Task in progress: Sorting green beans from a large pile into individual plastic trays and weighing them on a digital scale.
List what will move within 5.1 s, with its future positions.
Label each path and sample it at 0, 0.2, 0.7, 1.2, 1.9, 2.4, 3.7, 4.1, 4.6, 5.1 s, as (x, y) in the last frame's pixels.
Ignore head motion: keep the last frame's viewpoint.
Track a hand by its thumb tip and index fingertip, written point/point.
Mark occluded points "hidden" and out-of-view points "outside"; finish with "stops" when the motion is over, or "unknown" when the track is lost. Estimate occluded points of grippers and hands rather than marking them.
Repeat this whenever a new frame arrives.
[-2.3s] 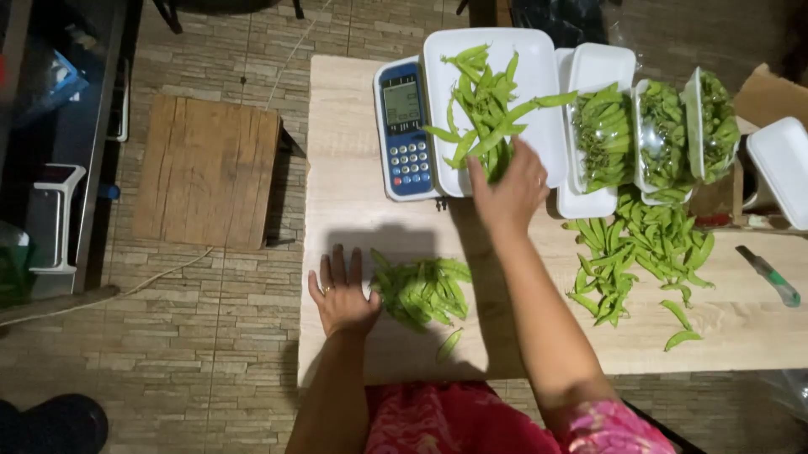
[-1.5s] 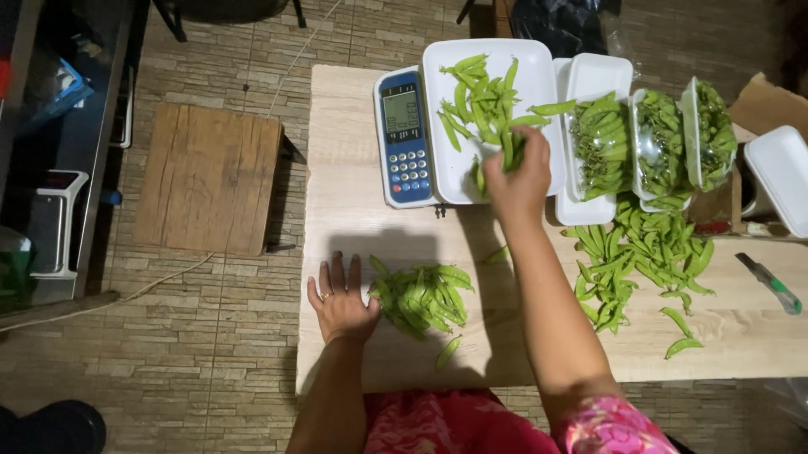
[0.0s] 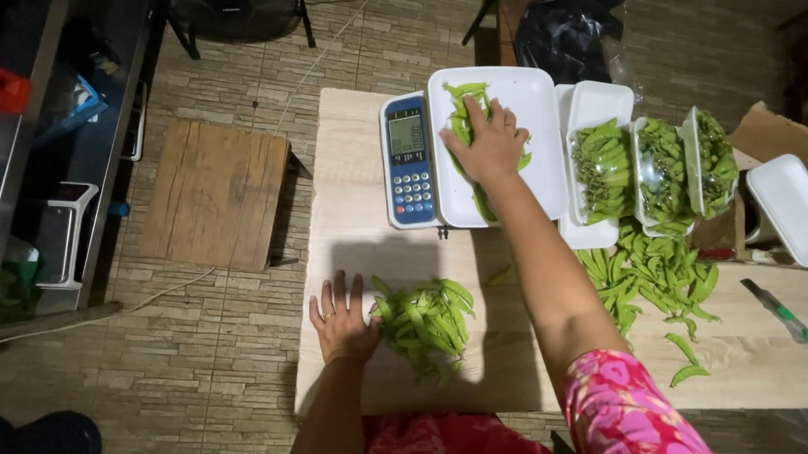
bunch of green bean pods: (470, 120) (467, 132) (483, 209) (417, 317) stops
few green bean pods: hidden hidden (500, 177) (500, 177) (484, 190) (440, 315) hidden hidden hidden hidden
right hand: (442, 134)/(468, 100) (456, 146)/(462, 124) (467, 227)/(476, 204) (435, 317)/(439, 289) (476, 200)/(481, 186) (431, 330)/(432, 306) (490, 192)/(489, 184) (436, 245)/(440, 252) (475, 223)/(474, 215) (448, 303)/(457, 280)

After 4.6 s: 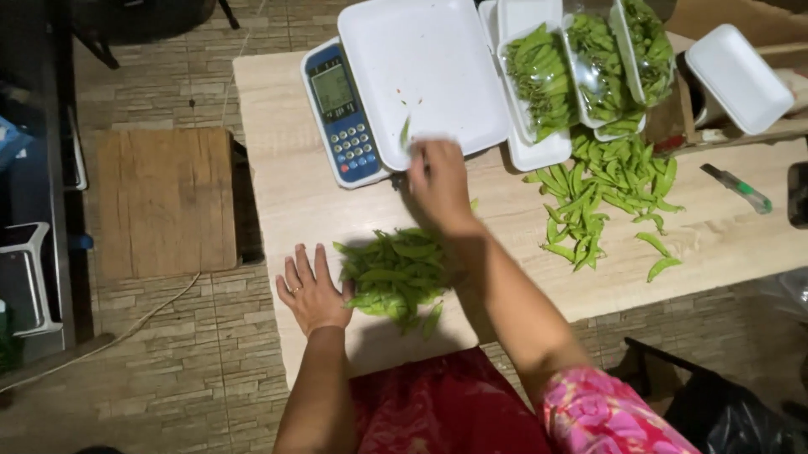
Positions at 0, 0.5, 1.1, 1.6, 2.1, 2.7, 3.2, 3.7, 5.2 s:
handful of green bean pods: (627, 174) (627, 174) (637, 155) (586, 188) (634, 173) (421, 66) (430, 86) stops
right hand: (415, 161)/(412, 153) (414, 251)/(417, 227) (624, 157)/(686, 141) (572, 201)/(600, 178) (615, 191)/(652, 162) (416, 89)/(432, 40) (662, 228)/(698, 239) (517, 218)/(553, 191) (425, 229)/(432, 216)

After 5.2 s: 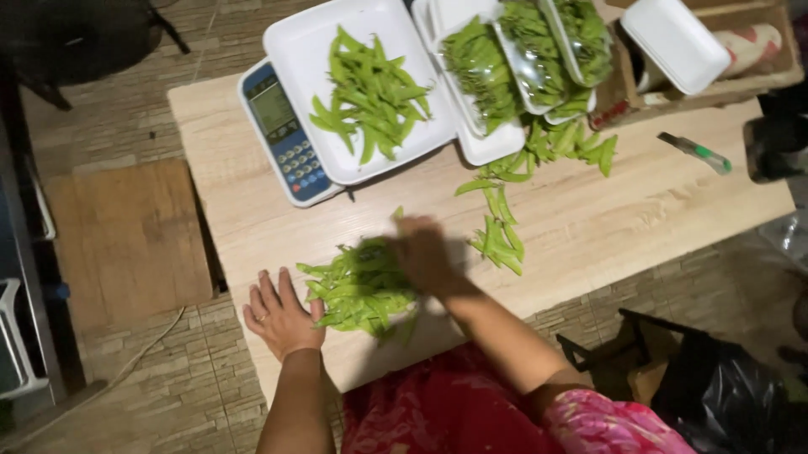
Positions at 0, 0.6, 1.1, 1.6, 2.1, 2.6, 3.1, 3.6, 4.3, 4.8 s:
handful of green bean pods: hidden (496, 225) (496, 225) (496, 225) (496, 225) (496, 225) (510, 213) (514, 227) (511, 225) (477, 228)
handful of green bean pods: (581, 144) (581, 144) (595, 147) (587, 152) (606, 158) (597, 165) stops
right hand: (384, 241)/(391, 226) (546, 150)/(541, 122) (551, 186)/(555, 144) (587, 127)/(599, 140) (567, 125)/(581, 121) (501, 174)/(542, 136) (485, 184)/(501, 164) (473, 166)/(499, 135) (519, 203)/(537, 184) (467, 241)/(482, 206)

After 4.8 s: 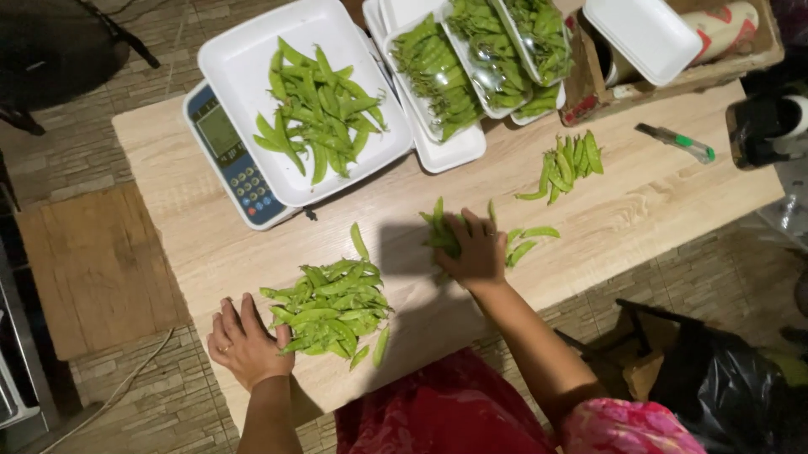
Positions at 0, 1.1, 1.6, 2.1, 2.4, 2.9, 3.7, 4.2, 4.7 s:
handful of green bean pods: (449, 236) (304, 73) (330, 95) (330, 95) (330, 95) hidden hidden hidden hidden
handful of green bean pods: (569, 164) (569, 164) (574, 148) (520, 181) (514, 185) (381, 105) (346, 101) stops
small bunch of green bean pods: hidden hidden (474, 262) (474, 262) (474, 262) (474, 262) (521, 207) (529, 232) (470, 253)
right hand: (436, 252)/(449, 215) (285, 90)/(291, 54) (538, 145)/(589, 137) (508, 187)/(522, 164) (498, 200)/(518, 172) (352, 129)/(364, 77) (494, 198)/(504, 179) (511, 222)/(535, 208) (431, 236)/(425, 213)

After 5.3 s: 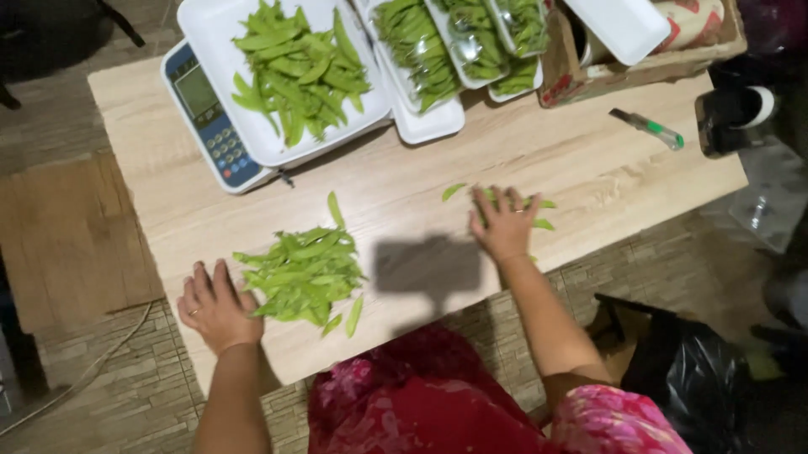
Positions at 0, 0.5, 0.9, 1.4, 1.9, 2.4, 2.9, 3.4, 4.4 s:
white foam tray: (619, 23) (619, 23) (619, 23) (608, 2) (448, 188) (485, 178) (468, 218) stops
white foam tray: hidden hidden hidden (609, 1) (448, 191) (479, 183) (393, 347) (181, 246) (219, 299)
small bunch of green bean pods: (511, 208) (598, 176) (598, 176) (598, 176) (598, 176) (598, 176) (598, 176) (598, 176) hidden
left hand: (240, 287)/(220, 262) (232, 332)/(208, 315) (313, 288)/(290, 274) (293, 389)/(265, 377) (348, 441)/(344, 442) outside outside (212, 374)/(213, 376) (141, 204)/(159, 243)
right hand: (471, 213)/(473, 189) (568, 146)/(567, 128) (526, 184)/(502, 168) (615, 62)/(622, 35) (462, 235)/(458, 223) (483, 225)/(487, 221) (387, 336)/(388, 338) (158, 315)/(163, 303) (196, 358)/(223, 350)

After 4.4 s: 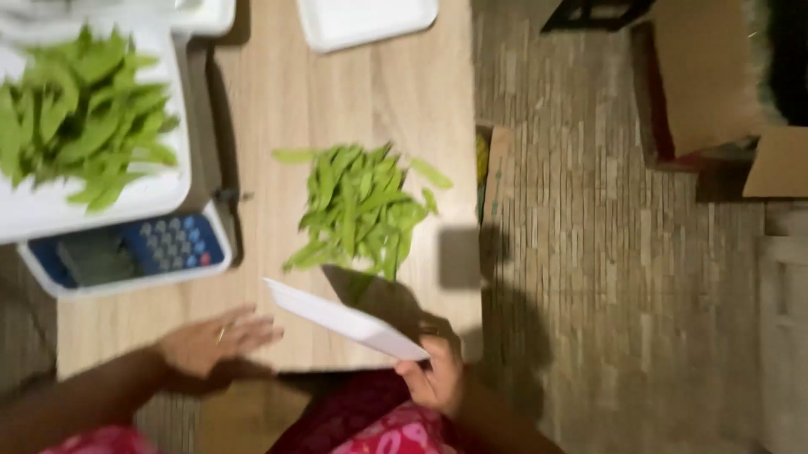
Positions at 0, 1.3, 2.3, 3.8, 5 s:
white foam tray: (347, 322) (263, 345) (255, 334) stops
few green bean pods: hidden (328, 327) (351, 303) (421, 304) (378, 289)
left hand: (229, 375)/(277, 371) outside/(216, 435) (306, 263)/(315, 259) (296, 261)/(315, 243) (336, 279)/(347, 277)
right hand: (404, 366)/(410, 336) (288, 397)/(285, 382) (368, 288)/(366, 281) (427, 302)/(436, 272) (387, 285)/(366, 259)

